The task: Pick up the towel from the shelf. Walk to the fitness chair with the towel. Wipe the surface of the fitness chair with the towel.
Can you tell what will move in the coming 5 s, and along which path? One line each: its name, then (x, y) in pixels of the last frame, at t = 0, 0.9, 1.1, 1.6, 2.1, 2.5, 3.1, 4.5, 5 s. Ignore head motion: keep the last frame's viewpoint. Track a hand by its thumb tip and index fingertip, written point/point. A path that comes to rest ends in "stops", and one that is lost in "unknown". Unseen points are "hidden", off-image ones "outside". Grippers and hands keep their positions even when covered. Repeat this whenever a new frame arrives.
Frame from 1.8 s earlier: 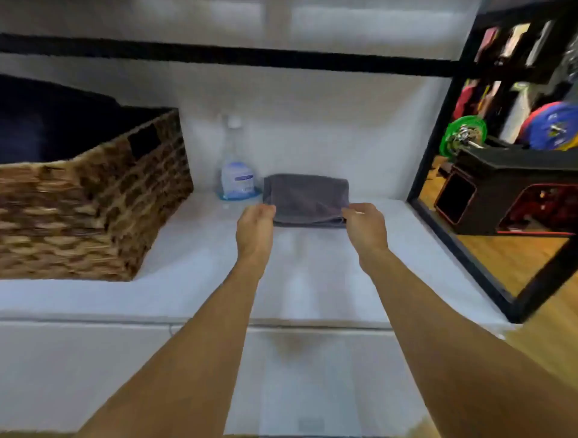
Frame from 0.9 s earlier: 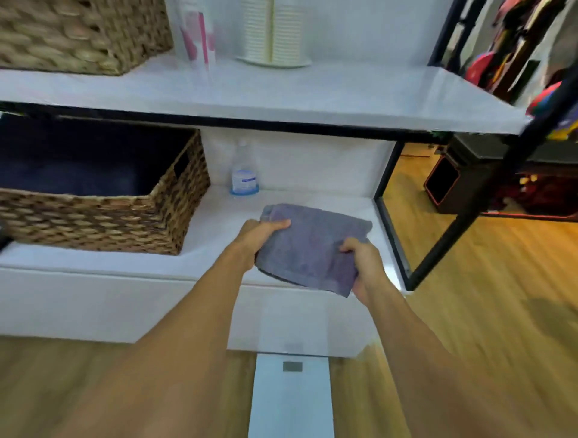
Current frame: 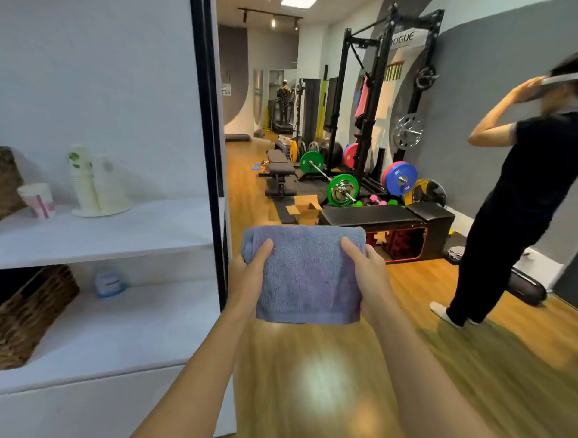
folded gray towel: (307, 275) (295, 144) (281, 139) (265, 126) (249, 121) (244, 118) (241, 114) (269, 149) (273, 151)
left hand: (270, 240)/(270, 247) (281, 134)/(281, 137) (269, 129)/(270, 133) (256, 119)/(257, 121) (242, 116)/(242, 117) (238, 113)/(239, 114) (237, 111)/(237, 112) (272, 148)/(273, 148) (275, 148)/(276, 148)
right hand: (341, 240)/(339, 248) (306, 131)/(304, 135) (291, 127)/(290, 132) (272, 119)/(272, 122) (255, 115)/(255, 118) (249, 112)/(249, 115) (246, 110)/(246, 113) (269, 146)/(270, 146) (273, 148)/(277, 148)

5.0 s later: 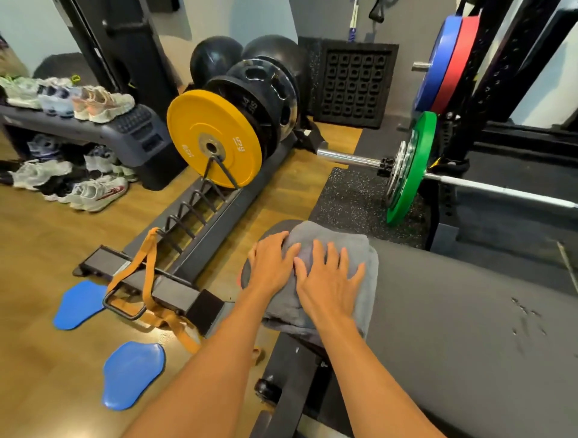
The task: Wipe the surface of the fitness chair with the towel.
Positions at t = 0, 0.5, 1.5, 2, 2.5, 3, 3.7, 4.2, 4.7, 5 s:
folded gray towel: (321, 280) (320, 283) (293, 319) (352, 249) (364, 303) (369, 328) (401, 328) (431, 282) (456, 397) (467, 284)
left hand: (295, 244)/(288, 232) (287, 235)/(287, 244) (279, 213)/(286, 230) (311, 200)/(320, 214) (335, 212)/(342, 226) (343, 218)/(340, 234) (376, 224)/(367, 244) (402, 225)/(404, 230) (445, 238)/(435, 248) (444, 232)/(436, 232)
right hand: (300, 257)/(321, 239) (306, 254)/(321, 244) (276, 273)/(288, 279) (336, 211)/(348, 215) (351, 256)/(359, 265) (352, 279)/(361, 288) (383, 276)/(393, 284) (415, 233)/(424, 240) (438, 328)/(443, 345) (448, 234)/(455, 243)

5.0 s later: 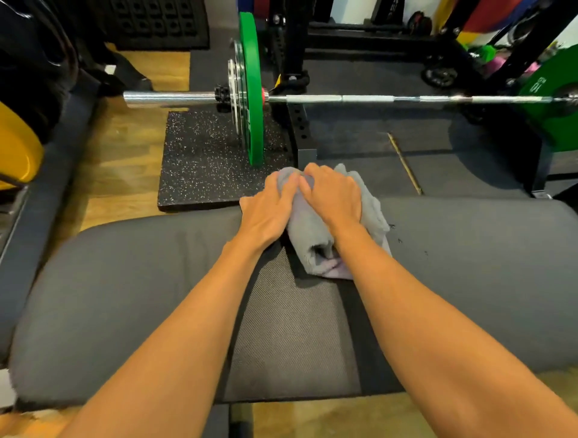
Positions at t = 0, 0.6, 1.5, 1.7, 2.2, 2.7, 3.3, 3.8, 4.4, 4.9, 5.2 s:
folded gray towel: (332, 223) (384, 278) (397, 220) (416, 259) (441, 249) (521, 366) (498, 282) (504, 236) outside (565, 265) outside
left hand: (293, 178)/(289, 174) (327, 181)/(323, 201) (358, 170)/(354, 178) (366, 170)/(357, 184) (393, 180)/(384, 194) (438, 189)/(417, 210) (436, 185)/(419, 206) (463, 178)/(446, 208) (507, 180)/(481, 207) (497, 182)/(474, 209) (539, 188)/(513, 213)
right hand: (300, 175)/(310, 181) (350, 223)/(360, 233) (365, 173)/(372, 181) (387, 210)/(392, 217) (408, 198)/(414, 209) (475, 302)/(481, 311) (468, 229)/(471, 237) (478, 186)/(481, 196) (553, 266)/(552, 281) (533, 216)/(537, 228) outside

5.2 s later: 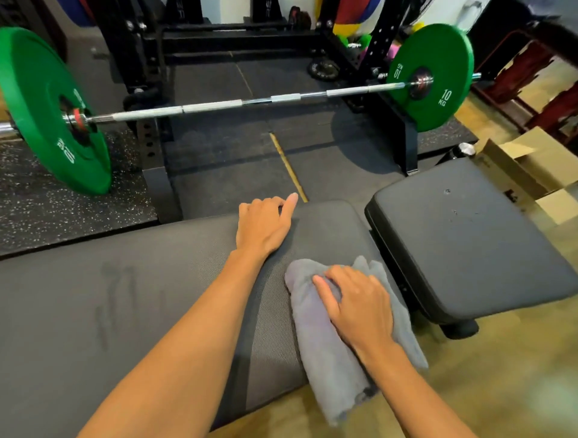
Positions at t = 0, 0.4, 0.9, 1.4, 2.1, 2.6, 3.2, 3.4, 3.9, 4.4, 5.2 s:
folded gray towel: (352, 334) (333, 250) (359, 269) (357, 243) (473, 218) (458, 238) (413, 193) (432, 222) (442, 231) (484, 289) (511, 283)
left hand: (292, 196)/(283, 223) (289, 195)/(280, 216) (320, 183)/(311, 214) (339, 179)/(325, 189) (499, 173)/(497, 139) (400, 202)/(403, 191) (370, 157)/(375, 165) (387, 162)/(377, 171) (396, 165)/(389, 177) (419, 179)/(404, 200) (431, 175)/(427, 194)
right hand: (323, 277)/(332, 290) (305, 205)/(316, 215) (332, 219)/(343, 231) (342, 187)/(340, 195) (521, 177)/(509, 159) (432, 219)/(430, 205) (385, 171)/(391, 172) (404, 198)/(410, 199) (411, 202)/(418, 209) (453, 261)/(460, 267) (483, 254)/(490, 260)

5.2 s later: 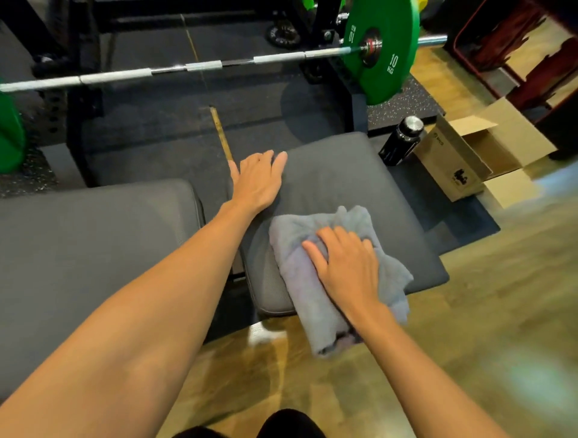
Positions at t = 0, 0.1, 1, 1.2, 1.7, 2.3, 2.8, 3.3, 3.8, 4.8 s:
folded gray towel: (337, 275) (340, 281) (364, 230) (342, 160) (371, 242) (363, 159) (412, 239) (346, 206) (371, 116) (372, 194)
left hand: (275, 151)/(274, 173) (285, 145)/(279, 168) (311, 127)/(306, 135) (309, 126)/(295, 123) (302, 129)/(301, 151) (329, 132)/(310, 130) (339, 140)/(322, 132) (319, 172)/(294, 179) (333, 150)/(358, 119) (294, 143)/(293, 148)
right hand: (312, 242)/(324, 249) (316, 248)/(327, 255) (335, 193)/(344, 203) (318, 129)/(325, 138) (347, 208)/(354, 219) (344, 130)/(349, 124) (400, 215)/(404, 210) (336, 156)/(365, 138) (414, 134)/(408, 114) (339, 154)/(347, 157)

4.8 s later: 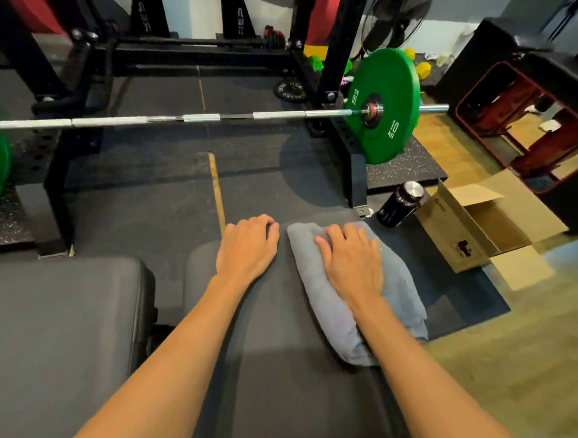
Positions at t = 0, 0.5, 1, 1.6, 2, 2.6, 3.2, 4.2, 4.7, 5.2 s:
folded gray towel: (358, 291) (388, 331) (350, 238) (339, 346) (302, 297) (260, 266) (253, 356) (168, 385) (92, 341) (88, 375)
left hand: (270, 221)/(271, 224) (267, 230)/(265, 226) (264, 229)/(268, 219) (233, 240)/(237, 248) (211, 241)/(225, 248) (189, 238)/(189, 225) (179, 242)/(199, 248) (83, 250)/(106, 245) outside/(32, 257) outside/(23, 257)
right hand: (321, 238)/(332, 240) (356, 281)/(360, 273) (321, 196)/(327, 198) (299, 288)/(308, 290) (262, 252)/(274, 250) (217, 223)/(229, 225) (208, 293)/(223, 299) (131, 301)/(153, 311) (37, 282)/(78, 273) (44, 304)/(84, 305)

